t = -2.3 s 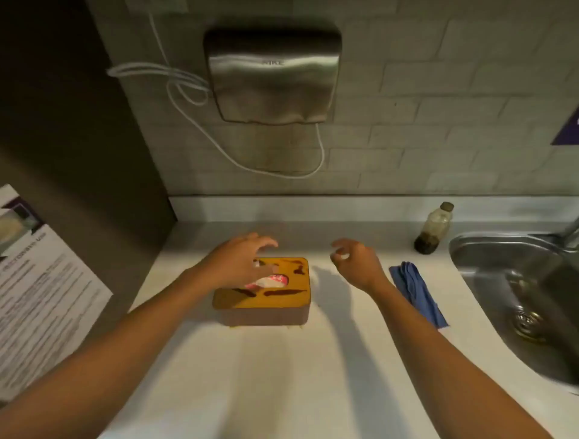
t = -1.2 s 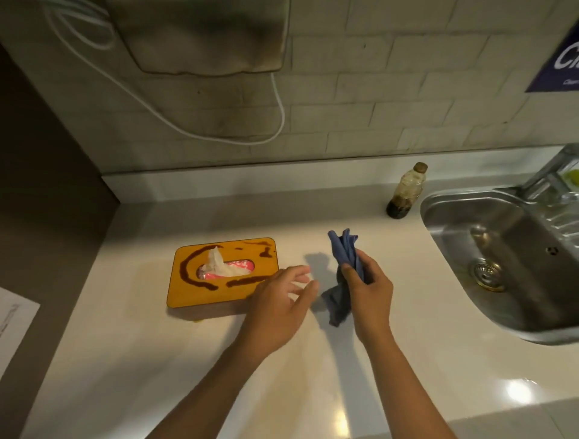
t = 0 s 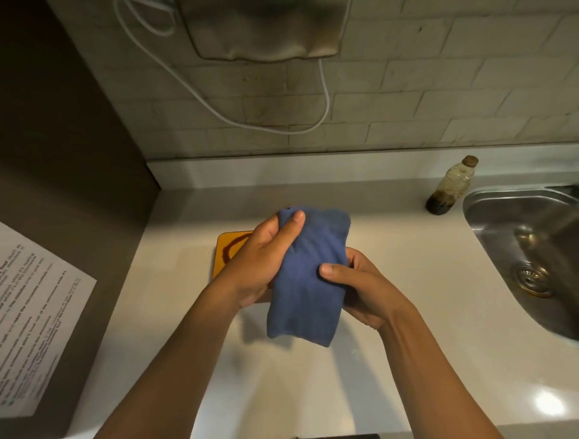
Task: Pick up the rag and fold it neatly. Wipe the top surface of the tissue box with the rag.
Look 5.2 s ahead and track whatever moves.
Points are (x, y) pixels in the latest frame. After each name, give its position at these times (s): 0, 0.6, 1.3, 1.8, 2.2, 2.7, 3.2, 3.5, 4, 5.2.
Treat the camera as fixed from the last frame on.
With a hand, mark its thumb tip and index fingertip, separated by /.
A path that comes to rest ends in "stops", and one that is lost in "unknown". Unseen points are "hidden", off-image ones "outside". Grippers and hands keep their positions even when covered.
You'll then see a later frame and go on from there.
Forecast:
blue rag: (309, 276) (327, 253) (311, 293) (301, 275) (370, 267) (300, 232) (298, 261) (293, 238) (301, 262) (304, 282)
tissue box with orange lid: (233, 253) (233, 253) (233, 253) (233, 253) (233, 253) (245, 267) (247, 262) (249, 260) (254, 260) (249, 262)
left hand: (303, 213)/(318, 213) (304, 252)/(314, 250) (321, 269)/(330, 266) (292, 247)/(315, 261) (228, 256)/(216, 241) (279, 287)/(276, 249) (277, 282)/(273, 254) stops
right hand: (313, 264)/(297, 256) (331, 240)/(329, 218) (335, 294)/(315, 255) (314, 285)/(309, 263) (370, 256)/(370, 254) (304, 234)/(299, 228) (312, 277)/(302, 252) (299, 252)/(296, 232) (310, 278)/(305, 251) (313, 321)/(300, 286)

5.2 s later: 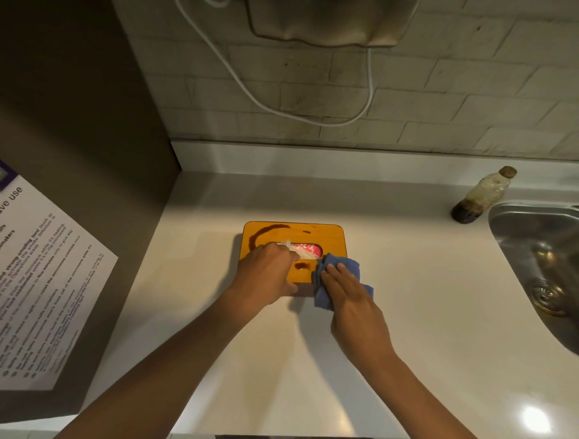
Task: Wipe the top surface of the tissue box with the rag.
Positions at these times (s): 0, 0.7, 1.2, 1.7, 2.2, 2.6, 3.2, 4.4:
blue rag: (338, 280) (338, 263) (343, 269) (340, 272) (318, 279) (318, 275) (305, 285) (329, 264)
tissue box with orange lid: (295, 255) (295, 257) (293, 262) (293, 261) (291, 258) (290, 258) (288, 260) (287, 264)
left hand: (304, 276)/(299, 245) (314, 278)/(301, 252) (279, 283)/(262, 228) (263, 300)/(249, 228) (262, 298)/(250, 227) (266, 297)/(249, 229) (265, 300)/(248, 228) (269, 293)/(249, 226)
right hand: (339, 320)/(328, 283) (342, 285)/(337, 256) (347, 295)/(341, 267) (329, 306)/(323, 276) (310, 314)/(303, 281) (303, 306)/(298, 276) (297, 319)/(289, 284) (314, 278)/(313, 258)

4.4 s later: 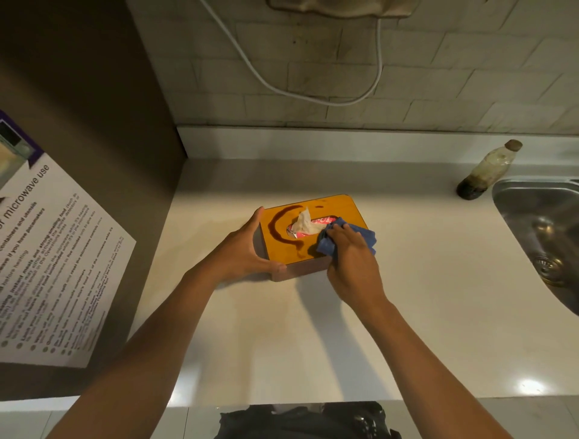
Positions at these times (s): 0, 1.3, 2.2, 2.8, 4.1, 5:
blue rag: (346, 238) (320, 259) (358, 267) (358, 242) (328, 260) (339, 261)
tissue box with orange lid: (313, 234) (313, 233) (321, 237) (325, 238) (324, 234) (327, 233)
left hand: (290, 268)/(265, 206) (286, 272)/(262, 206) (305, 283)/(267, 221) (313, 285)/(274, 219) (313, 284)/(276, 236) (316, 283)/(281, 245)
right hand: (333, 253)/(330, 234) (316, 272)/(307, 262) (366, 265)/(357, 253) (364, 239)/(356, 229) (309, 286)/(314, 258) (325, 282)/(327, 259)

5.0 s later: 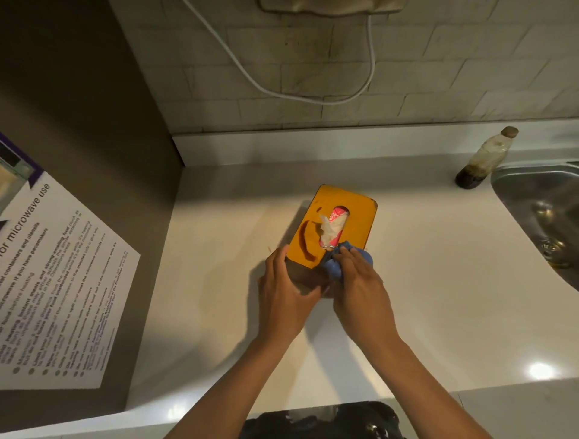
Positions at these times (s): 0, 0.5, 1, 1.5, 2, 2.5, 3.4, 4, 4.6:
blue rag: (346, 260) (355, 262) (353, 257) (356, 260) (410, 250) (422, 236) (427, 230) (407, 222) (363, 233)
tissue box with orange lid: (332, 233) (338, 233) (339, 232) (340, 232) (342, 233) (340, 227) (349, 241) (344, 235) (339, 232)
left hand: (325, 284)/(287, 248) (319, 281)/(296, 253) (316, 278)/(299, 260) (315, 279)/(301, 261) (351, 294)/(342, 271) (373, 249)/(351, 233) (322, 241)/(329, 227) (362, 271)/(344, 244) (366, 272)/(350, 246)
right hand: (334, 282)/(334, 259) (345, 285)/(350, 257) (344, 276)/(342, 259) (337, 268)/(335, 256) (426, 233)/(407, 228) (447, 219)/(422, 208) (455, 211)/(427, 206) (405, 225)/(400, 205) (362, 248)/(360, 226)

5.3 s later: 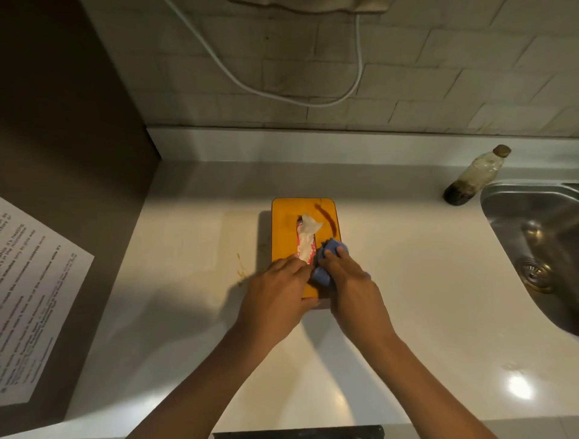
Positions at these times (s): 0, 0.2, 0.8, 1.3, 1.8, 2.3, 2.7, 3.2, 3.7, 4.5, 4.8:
blue rag: (329, 259) (334, 246) (331, 251) (324, 232) (326, 225) (328, 208) (324, 207) (323, 208) (322, 201) (312, 206) (287, 204)
left hand: (324, 294)/(315, 263) (325, 291)/(317, 252) (320, 304)/(308, 275) (322, 298)/(312, 265) (324, 292)/(313, 258) (322, 292)/(314, 255) (328, 294)/(314, 257) (331, 287)/(315, 255) (330, 288)/(314, 254) (329, 290)/(315, 257) (329, 289)/(313, 259)
right hand: (324, 292)/(322, 263) (337, 261)/(334, 242) (334, 264)/(318, 245) (320, 244)/(319, 234) (324, 241)/(321, 224) (326, 217)/(327, 209) (322, 215)/(324, 208) (322, 215)/(321, 209) (326, 208)/(323, 200) (312, 214)/(306, 205) (284, 213)/(274, 206)

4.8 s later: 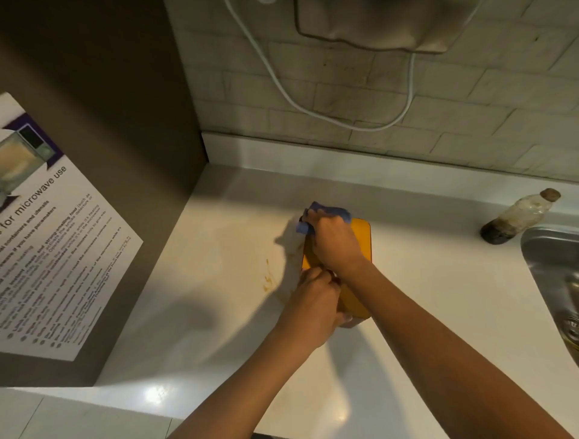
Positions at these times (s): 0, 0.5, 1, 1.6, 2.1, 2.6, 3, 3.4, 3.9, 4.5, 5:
blue rag: (322, 218) (322, 220) (323, 221) (390, 211) (351, 222) (363, 262) (365, 304) (385, 285) (338, 293) (375, 259) (317, 219)
tissue box with orange lid: (342, 270) (339, 269) (338, 272) (338, 265) (339, 265) (336, 264) (338, 263) (337, 269) (331, 266) (330, 268) (330, 271)
left hand: (353, 307)/(341, 275) (354, 307)/(345, 270) (353, 308)/(345, 269) (354, 308)/(345, 268) (354, 308)/(344, 268) (357, 307)/(349, 268) (354, 306)/(351, 277) (288, 268)/(304, 260) (297, 273)/(312, 270) (321, 308)/(332, 291) (332, 372)/(325, 338)
right hand: (318, 227)/(309, 219) (320, 228)/(312, 222) (324, 225)/(318, 223) (404, 202)/(400, 192) (356, 232)/(357, 209) (362, 293)/(362, 261) (373, 329)/(362, 306) (383, 304)/(378, 298) (309, 313)/(314, 302) (393, 254)/(381, 261) (314, 232)/(310, 226)

